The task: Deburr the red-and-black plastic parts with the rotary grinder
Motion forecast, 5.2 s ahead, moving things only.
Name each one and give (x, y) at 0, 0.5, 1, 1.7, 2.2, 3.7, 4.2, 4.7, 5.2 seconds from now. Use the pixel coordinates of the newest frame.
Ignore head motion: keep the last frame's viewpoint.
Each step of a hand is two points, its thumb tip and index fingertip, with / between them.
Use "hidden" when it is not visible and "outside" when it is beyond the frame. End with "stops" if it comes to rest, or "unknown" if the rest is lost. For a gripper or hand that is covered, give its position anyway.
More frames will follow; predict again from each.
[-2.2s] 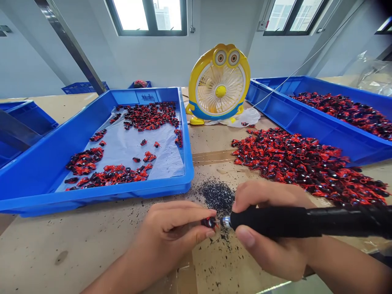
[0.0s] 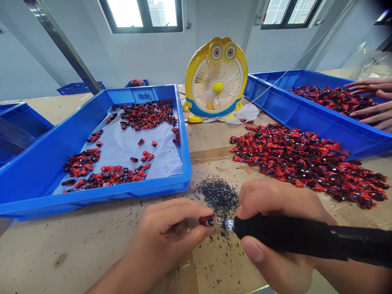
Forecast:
black rotary grinder: (291, 234) (283, 238) (281, 246) (283, 246) (281, 245) (293, 198) (289, 196) (285, 199) (243, 191)
red-and-black plastic part: (206, 220) (208, 223) (207, 220) (208, 221) (209, 221) (202, 216) (202, 220) (198, 218) (238, 127)
left hand: (203, 220)/(215, 217) (205, 223)/(217, 218) (204, 222)/(214, 214) (207, 223)/(216, 215) (206, 223)/(217, 217) (206, 217)/(201, 214) (204, 219)/(198, 219) (207, 221)/(199, 215) (240, 131)/(233, 129)
right hand: (238, 237)/(242, 223) (228, 250)/(239, 223) (234, 243)/(236, 229) (232, 243)/(237, 232) (234, 238)/(236, 228) (252, 202)/(255, 191) (245, 198)/(245, 190) (244, 198)/(244, 189) (205, 200)/(222, 190)

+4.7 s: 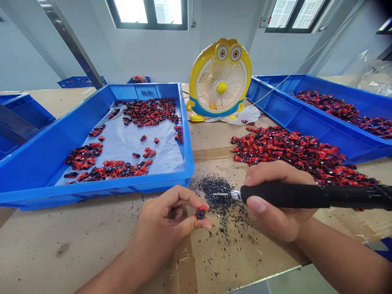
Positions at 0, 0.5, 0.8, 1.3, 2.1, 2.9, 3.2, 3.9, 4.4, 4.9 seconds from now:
black rotary grinder: (288, 195) (245, 189) (245, 187) (260, 194) (299, 214) (325, 221) (322, 240) (314, 240) (296, 239) (286, 244)
red-and-black plastic part: (201, 212) (242, 126) hidden hidden hidden hidden hidden hidden hidden hidden
red-and-black plastic part: hidden hidden hidden hidden hidden (191, 193) (203, 210) (211, 219) (211, 223) (212, 223)
left hand: (209, 216)/(202, 210) (245, 131)/(237, 128) (285, 123)/(280, 117) (175, 105)/(173, 94) (145, 145)/(145, 140) (197, 192)/(198, 188) (203, 210)/(212, 203) (223, 226)/(223, 216) (218, 234)/(221, 218) (219, 228)/(224, 220)
right hand: (248, 194)/(248, 185) (208, 195)/(225, 186) (198, 185)/(204, 181) (209, 190)/(210, 180) (255, 218)/(246, 210) (287, 223)/(269, 208) (293, 246)/(270, 224) (244, 262)/(254, 231) (260, 246)/(248, 229) (250, 245)/(242, 229)

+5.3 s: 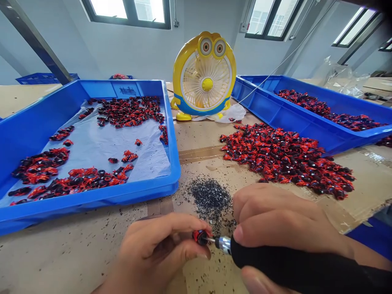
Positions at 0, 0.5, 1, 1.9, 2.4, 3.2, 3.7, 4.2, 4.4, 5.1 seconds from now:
black rotary grinder: (288, 265) (289, 263) (288, 260) (288, 255) (288, 256) (306, 250) (305, 250) (291, 252) (282, 253) (289, 250)
left hand: (209, 242)/(212, 234) (208, 239)/(212, 233) (209, 234)/(211, 232) (207, 235)/(212, 231) (206, 230)/(209, 230) (208, 237)/(206, 229) (209, 240)/(203, 228) (210, 236)/(207, 226) (215, 242)/(208, 229) (209, 238)/(206, 231)
right hand: (243, 270)/(235, 246) (248, 274)/(240, 247) (232, 257)/(239, 245) (221, 260)/(235, 243) (232, 252)/(242, 239) (274, 283)/(266, 243) (248, 255)/(264, 239) (235, 256)/(242, 242) (230, 255)/(240, 246) unknown

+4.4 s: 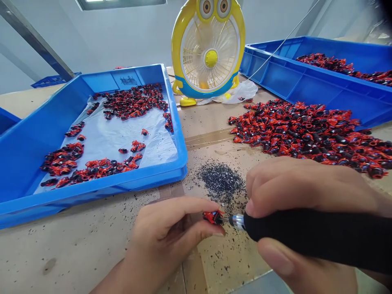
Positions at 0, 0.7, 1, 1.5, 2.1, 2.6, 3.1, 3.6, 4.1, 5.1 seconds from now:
black rotary grinder: (309, 234) (318, 231) (322, 230) (313, 230) (304, 230) (310, 223) (302, 221) hidden hidden (343, 225)
red-and-black plastic part: (213, 217) (212, 215) (211, 213) (212, 217) (213, 214) (211, 213) (211, 214) (208, 211) (206, 211) (209, 210)
left hand: (227, 222)/(219, 210) (220, 219)/(217, 212) (217, 217)/(221, 213) (219, 225)/(225, 214) (225, 219)/(223, 214) (222, 216)/(223, 212) (221, 216)/(223, 214) (208, 213)/(220, 208) (207, 211)/(215, 205) (212, 218)/(217, 207)

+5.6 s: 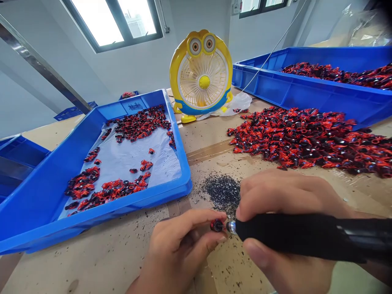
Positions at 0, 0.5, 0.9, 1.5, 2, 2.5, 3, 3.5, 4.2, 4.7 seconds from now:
black rotary grinder: (294, 234) (286, 232) (292, 227) (288, 224) (287, 218) (285, 215) (283, 206) (337, 193) (314, 213) (299, 226)
red-and-black plastic part: (217, 225) (216, 227) (214, 224) (214, 222) (213, 221) (212, 220) (211, 220) (217, 228) (214, 226) (217, 228)
left hand: (223, 228)/(223, 219) (222, 232)/(223, 220) (223, 227)/(225, 221) (220, 225)/(220, 218) (219, 224)/(217, 218) (216, 223)/(215, 218) (215, 222)/(218, 217) (224, 232)/(221, 225) (220, 229)/(208, 225) (221, 232)/(217, 223)
right hand: (236, 236)/(242, 225) (231, 237)/(241, 223) (239, 234)/(238, 217) (234, 220)/(237, 216) (241, 218)/(238, 216) (234, 217)/(231, 212) (237, 217)/(242, 212) (279, 211)/(279, 194) unknown

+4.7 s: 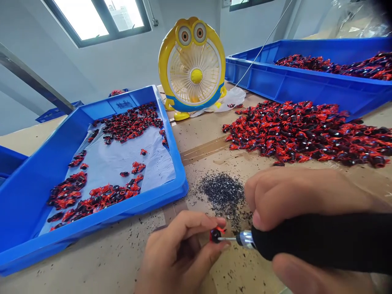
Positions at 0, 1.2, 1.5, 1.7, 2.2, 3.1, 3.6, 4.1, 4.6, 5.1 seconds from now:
black rotary grinder: (315, 240) (294, 225) (291, 217) (283, 218) (285, 218) (328, 228) (305, 238) (295, 242) (297, 247) (297, 247)
red-and-black plastic part: (216, 234) (215, 234) (211, 227) (212, 230) (209, 226) (204, 229) (210, 229) (214, 232) stops
left hand: (221, 237)/(217, 229) (216, 237)/(222, 230) (212, 231)/(217, 224) (214, 233)/(217, 226) (212, 230)/(215, 223) (213, 232)/(203, 226) (215, 232)/(210, 225) (220, 235)/(216, 227) stops
right hand: (254, 254)/(259, 229) (237, 234)/(238, 228) (234, 224)/(232, 219) (236, 225)/(234, 223) (241, 225)/(241, 221) outside/(245, 213) (236, 250)/(247, 227) (233, 242)/(245, 234) (239, 239)/(244, 237) (240, 243)/(245, 236)

